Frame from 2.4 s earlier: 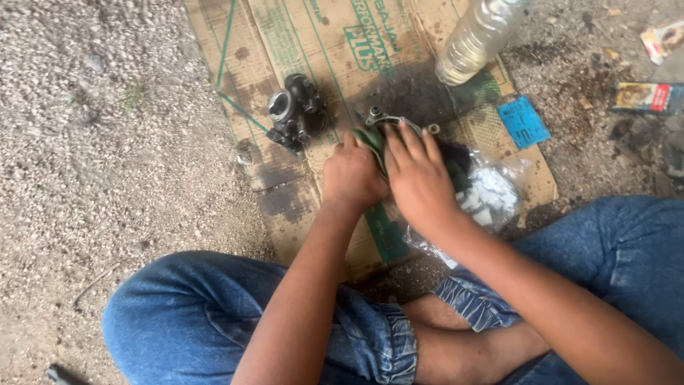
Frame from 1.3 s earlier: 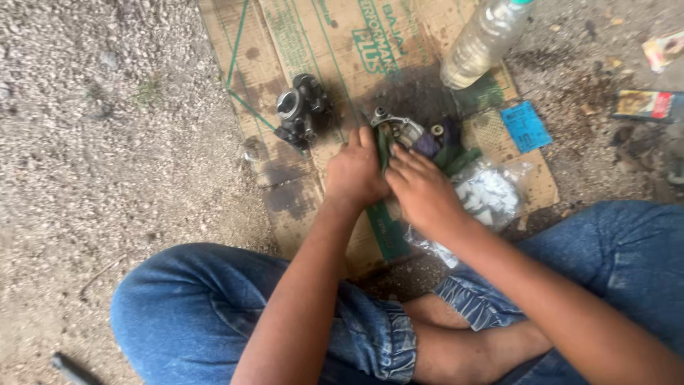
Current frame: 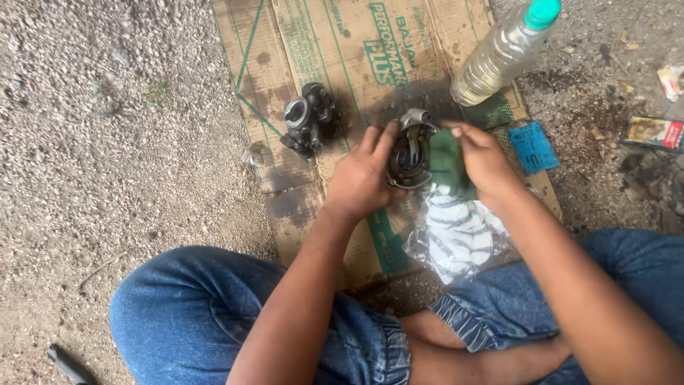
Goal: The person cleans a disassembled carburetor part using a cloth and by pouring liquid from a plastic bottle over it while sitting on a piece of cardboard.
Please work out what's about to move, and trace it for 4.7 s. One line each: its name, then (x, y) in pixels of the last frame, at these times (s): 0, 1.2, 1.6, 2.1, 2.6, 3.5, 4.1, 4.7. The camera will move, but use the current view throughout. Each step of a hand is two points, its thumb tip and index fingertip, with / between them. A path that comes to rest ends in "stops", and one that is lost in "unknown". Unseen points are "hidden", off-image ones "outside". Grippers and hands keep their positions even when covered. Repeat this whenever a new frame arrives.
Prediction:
round silver carburetor part: (411, 152) (395, 113) (407, 112) (418, 117) (413, 115) (410, 118) (416, 95) (474, 79)
green and purple cloth: (449, 163) (436, 103) (446, 134) (450, 148) (422, 153) (488, 93) (444, 138) (419, 135)
left hand: (403, 198)/(391, 121) (369, 111)/(374, 108) (382, 121)/(381, 119) (393, 137)/(385, 132) (401, 130)/(398, 137) (389, 109)/(385, 118) (396, 102)/(385, 90) (473, 125)/(450, 64)
right hand: (454, 133)/(440, 127) (417, 148)/(408, 133) (411, 166)/(406, 144) (411, 159)/(410, 139) (441, 148)/(450, 111) (460, 127)/(451, 119) (483, 140)/(498, 117) (446, 126)/(436, 99)

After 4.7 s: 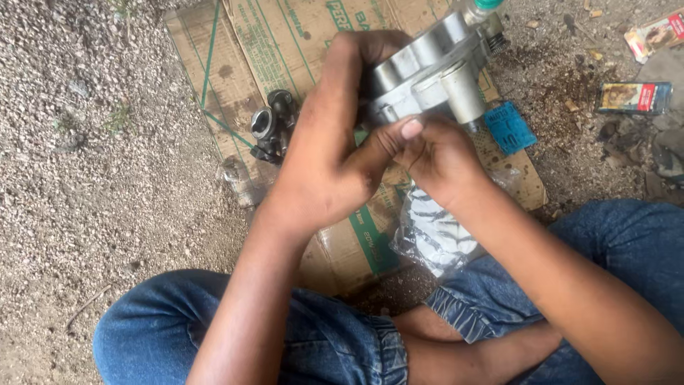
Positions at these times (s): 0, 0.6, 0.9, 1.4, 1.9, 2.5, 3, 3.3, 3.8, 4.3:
round silver carburetor part: (427, 73) (430, 72) (437, 95) (416, 88) (391, 78) (383, 84) (373, 80) (382, 86) (394, 87) (384, 107)
green and purple cloth: (388, 133) (353, 133) (359, 144) (384, 152) (383, 142) (397, 145) (444, 77) (419, 104) (430, 114) (393, 174)
left hand: (420, 121)/(388, 62) (430, 129)/(397, 53) (439, 148)/(419, 76) (411, 131)/(389, 84) (384, 104)/(363, 69) (397, 109)/(367, 76) (375, 92)/(355, 88) (388, 106)/(365, 81) (392, 103)/(374, 83) (372, 98)/(357, 104)
right hand: (412, 121)/(401, 95) (413, 119)/(406, 84) (450, 80)/(408, 74) (427, 96)/(406, 93) (416, 124)/(400, 100) (411, 139)/(402, 105) (414, 128)/(412, 89) (405, 139)/(404, 115) (398, 153)/(400, 141) (408, 149)/(410, 144)

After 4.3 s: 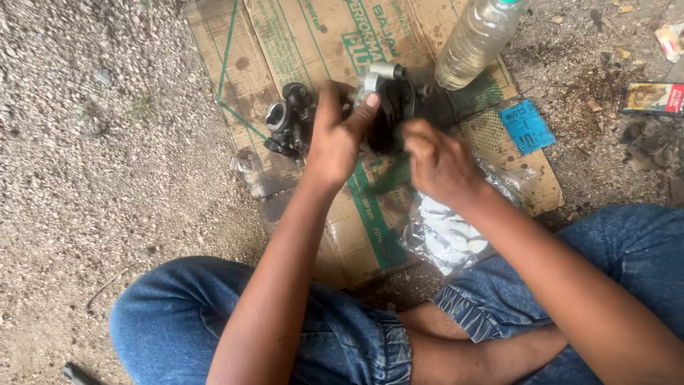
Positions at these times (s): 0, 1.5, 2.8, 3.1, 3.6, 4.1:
round silver carburetor part: (387, 103) (372, 109) (378, 128) (355, 119) (372, 134) (402, 151)
green and purple cloth: (395, 171) (411, 134) (437, 144) (447, 133) (397, 126) (425, 130)
left hand: (375, 94)/(360, 99) (346, 84)/(324, 89) (310, 84)/(342, 92) (281, 78)/(313, 87) (309, 78)/(345, 93) (366, 96)/(384, 104)
right hand: (412, 145)/(413, 141) (381, 172)/(377, 169) (481, 110)/(498, 69) (505, 102)/(515, 38) (419, 134)/(401, 97) (421, 124)/(439, 78)

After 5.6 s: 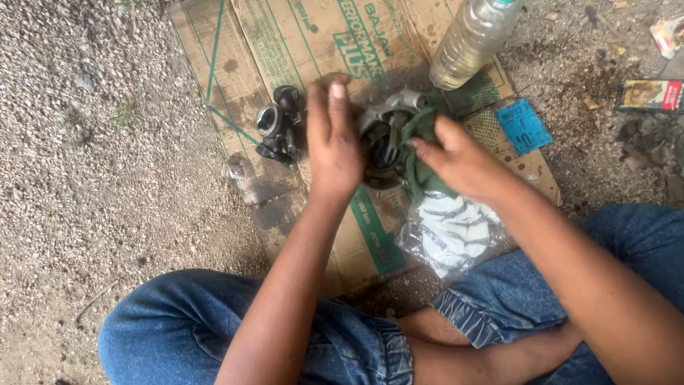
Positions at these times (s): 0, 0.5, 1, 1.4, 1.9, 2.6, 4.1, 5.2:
round silver carburetor part: (389, 139) (376, 133) (405, 130) (411, 126) (398, 125) (354, 121) (356, 127) (378, 128)
green and purple cloth: (425, 155) (448, 120) (421, 156) (425, 151) (413, 148) (445, 131) (440, 114) (379, 141)
left hand: (333, 87)/(348, 83) (296, 70)/(327, 67) (358, 97)/(367, 90) (360, 106)/(381, 111) (348, 103)/(369, 115) (285, 91)/(323, 98) (283, 108)/(323, 104) (321, 111)/(352, 124)
right hand: (417, 152)/(414, 151) (465, 110)/(452, 109) (384, 171)/(425, 100) (391, 154)/(419, 107) (388, 167)/(408, 104) (467, 119)/(445, 103) (466, 96)/(458, 108) (389, 164)/(377, 160)

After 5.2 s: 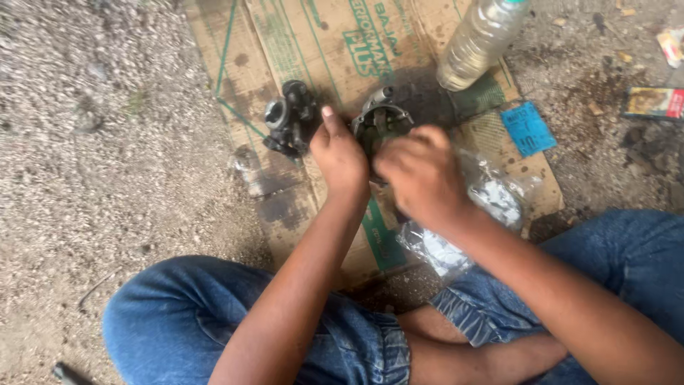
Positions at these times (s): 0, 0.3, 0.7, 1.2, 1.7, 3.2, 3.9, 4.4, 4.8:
round silver carburetor part: (382, 126) (370, 129) (378, 131) (380, 127) (406, 153) (384, 113) (396, 106) (364, 93) (369, 86)
green and purple cloth: (383, 139) (437, 160) (410, 217) (390, 212) (450, 117) (404, 134) (443, 138) stops
clear plastic bottle with teal cap: (479, 43) (479, 43) (479, 43) (479, 43) (479, 43) (479, 43) (488, 43) (462, 164) (456, 237)
left hand: (325, 108)/(356, 122) (299, 99)/(330, 115) (299, 87)/(349, 95) (356, 94)/(386, 111) (391, 136)/(406, 121) (374, 112)/(385, 96) (370, 105)/(377, 91) (356, 124)/(350, 79) (346, 119)/(335, 87)
right hand: (392, 162)/(380, 158) (477, 110)/(474, 90) (430, 128)/(416, 139) (405, 158)/(399, 140) (443, 116)/(458, 114) (404, 155)/(406, 146) (468, 86)/(519, 41) (481, 153)/(450, 150) (458, 217)/(444, 213)

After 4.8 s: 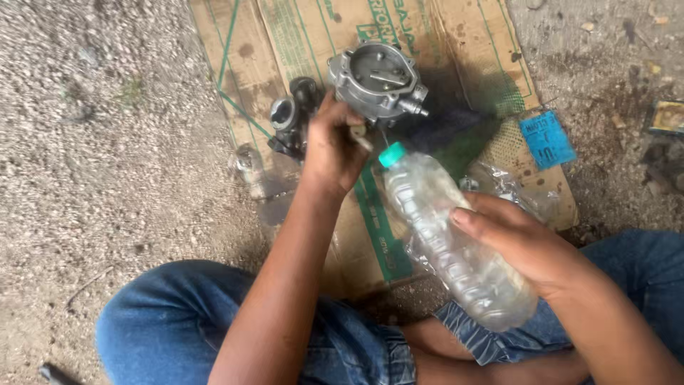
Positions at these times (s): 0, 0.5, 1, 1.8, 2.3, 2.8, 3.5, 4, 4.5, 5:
round silver carburetor part: (377, 83) (383, 90) (377, 89) (367, 122) (376, 102) (375, 98) (378, 91) (406, 95) (407, 91) (403, 90)
clear plastic bottle with teal cap: (457, 237) (453, 238) (459, 239) (444, 239) (447, 218) (450, 207) (455, 212) (467, 206) (467, 213) (470, 211)
left hand: (353, 116)/(343, 84) (361, 120)/(365, 78) (365, 112)/(344, 84) (345, 158)/(343, 122) (362, 129)/(351, 81) (352, 117)/(331, 95) (373, 92)/(357, 82) (389, 112)/(395, 101) (384, 113)/(398, 100) (397, 108)/(395, 104)
right hand: (460, 218)/(446, 213) (457, 211)/(447, 209) (460, 207)/(439, 217) (445, 204)/(426, 212) (448, 187)/(427, 193) (465, 179)/(438, 176) (468, 183)/(437, 187) (474, 176)/(443, 181) (472, 180)/(442, 184) (479, 177)/(447, 181)

